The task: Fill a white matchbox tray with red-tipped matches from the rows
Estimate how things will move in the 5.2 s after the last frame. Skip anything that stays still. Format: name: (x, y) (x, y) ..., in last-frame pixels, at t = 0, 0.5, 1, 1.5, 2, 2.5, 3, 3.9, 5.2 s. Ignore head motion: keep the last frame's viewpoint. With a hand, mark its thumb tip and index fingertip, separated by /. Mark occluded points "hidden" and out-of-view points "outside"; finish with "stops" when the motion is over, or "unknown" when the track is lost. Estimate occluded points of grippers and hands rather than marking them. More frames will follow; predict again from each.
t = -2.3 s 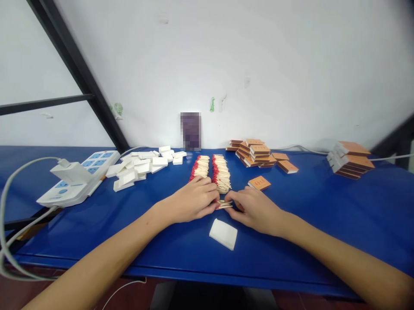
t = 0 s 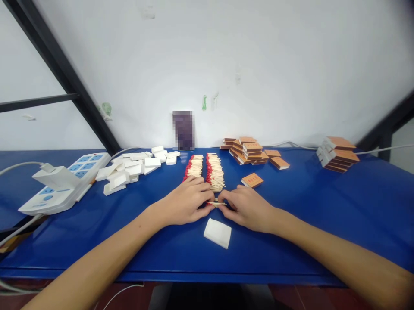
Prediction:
white matchbox tray: (217, 232) (217, 232) (217, 232) (217, 232) (217, 232) (217, 232) (219, 232) (218, 223) (223, 218)
small bunch of red-tipped matches: (217, 203) (215, 204) (217, 204) (217, 203) (219, 204) (218, 216) (216, 223) (217, 223) (223, 221)
left hand: (214, 206)/(211, 206) (212, 207)/(209, 206) (212, 206)/(208, 205) (213, 206)/(209, 204) (214, 206)/(210, 204) (215, 218)/(211, 219) (212, 229)/(213, 227) (218, 232)/(217, 222) (224, 232)/(215, 221)
right hand: (220, 206)/(223, 207) (221, 206)/(224, 208) (220, 206)/(224, 207) (219, 206)/(223, 207) (220, 206)/(224, 209) (224, 221)/(227, 223) (220, 233)/(232, 234) (226, 224)/(232, 230) (227, 213)/(226, 216)

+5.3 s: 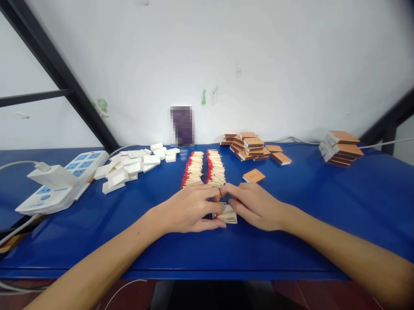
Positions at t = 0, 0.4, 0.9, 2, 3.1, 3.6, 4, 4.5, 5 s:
white matchbox tray: (226, 214) (225, 215) (222, 220) (223, 225) (225, 224) (226, 224) (223, 218) (219, 211) (215, 199)
small bunch of red-tipped matches: (226, 217) (225, 218) (221, 222) (222, 226) (224, 226) (224, 227) (222, 221) (218, 214) (215, 202)
left hand: (226, 228)/(217, 217) (225, 227)/(220, 217) (220, 229)/(224, 221) (215, 235)/(230, 231) (223, 237)/(230, 229) (225, 236)/(232, 229) (223, 229)/(218, 219) (219, 221)/(210, 209) (217, 208)/(209, 196)
right hand: (230, 202)/(226, 205) (227, 199)/(224, 201) (223, 206)/(224, 208) (224, 203)/(228, 207) (224, 202)/(228, 206) (225, 204)/(229, 206) (225, 202)/(228, 204) (228, 193)/(230, 195) (226, 199)/(228, 201)

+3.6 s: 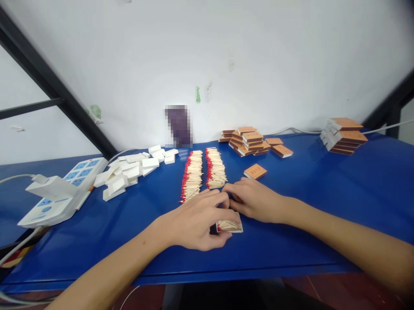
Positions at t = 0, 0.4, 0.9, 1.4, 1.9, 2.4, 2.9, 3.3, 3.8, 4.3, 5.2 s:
white matchbox tray: (230, 223) (226, 217) (221, 210) (217, 198) (218, 200) (218, 201) (220, 206) (221, 211) (225, 217) stops
small bunch of red-tipped matches: (228, 226) (225, 220) (220, 213) (217, 201) (218, 203) (218, 203) (219, 209) (221, 213) (225, 221) stops
left hand: (229, 235)/(236, 227) (227, 229)/(220, 218) (222, 220)/(212, 209) (219, 208)/(210, 196) (221, 207)/(215, 199) (222, 208)/(215, 202) (223, 217)/(218, 206) (221, 223)/(217, 212) (212, 199)/(214, 200) (211, 192)/(211, 190) (212, 196)/(211, 191)
right hand: (227, 202)/(231, 204) (227, 200)/(231, 203) (229, 191)/(231, 193) (228, 197)/(229, 199) (227, 202)/(229, 206) (226, 202)/(229, 208) (227, 204)/(231, 211) (230, 209)/(232, 216) (231, 194)/(228, 198) (228, 195)/(217, 189) (229, 190)/(231, 192)

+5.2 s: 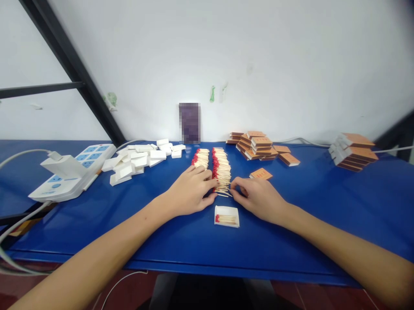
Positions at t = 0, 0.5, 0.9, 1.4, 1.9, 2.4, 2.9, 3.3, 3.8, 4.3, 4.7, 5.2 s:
right hand: (233, 190)/(235, 192) (232, 193)/(230, 197) (230, 195)/(222, 193) (231, 194)/(223, 193) (231, 195)/(223, 194) (231, 195)/(223, 192) (231, 193)/(220, 181) (231, 193)/(222, 178) (231, 195)/(222, 183) (231, 194)/(220, 184) (231, 195)/(221, 189) (235, 197)/(234, 198)

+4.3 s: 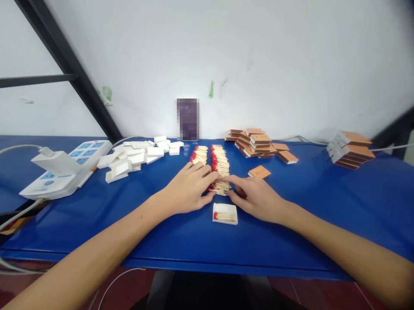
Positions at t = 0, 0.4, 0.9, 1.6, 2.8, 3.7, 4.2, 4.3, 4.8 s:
left hand: (214, 190)/(217, 182) (214, 191)/(215, 187) (216, 192)/(216, 191) (218, 196)/(217, 198) (216, 195)/(219, 195) (217, 197)/(218, 198) (217, 196)/(219, 197) (217, 196)/(219, 197) (214, 191)/(219, 194)
right hand: (230, 192)/(219, 182) (230, 192)/(219, 186) (233, 194)/(232, 195) (231, 194)/(232, 197) (229, 194)/(228, 197) stops

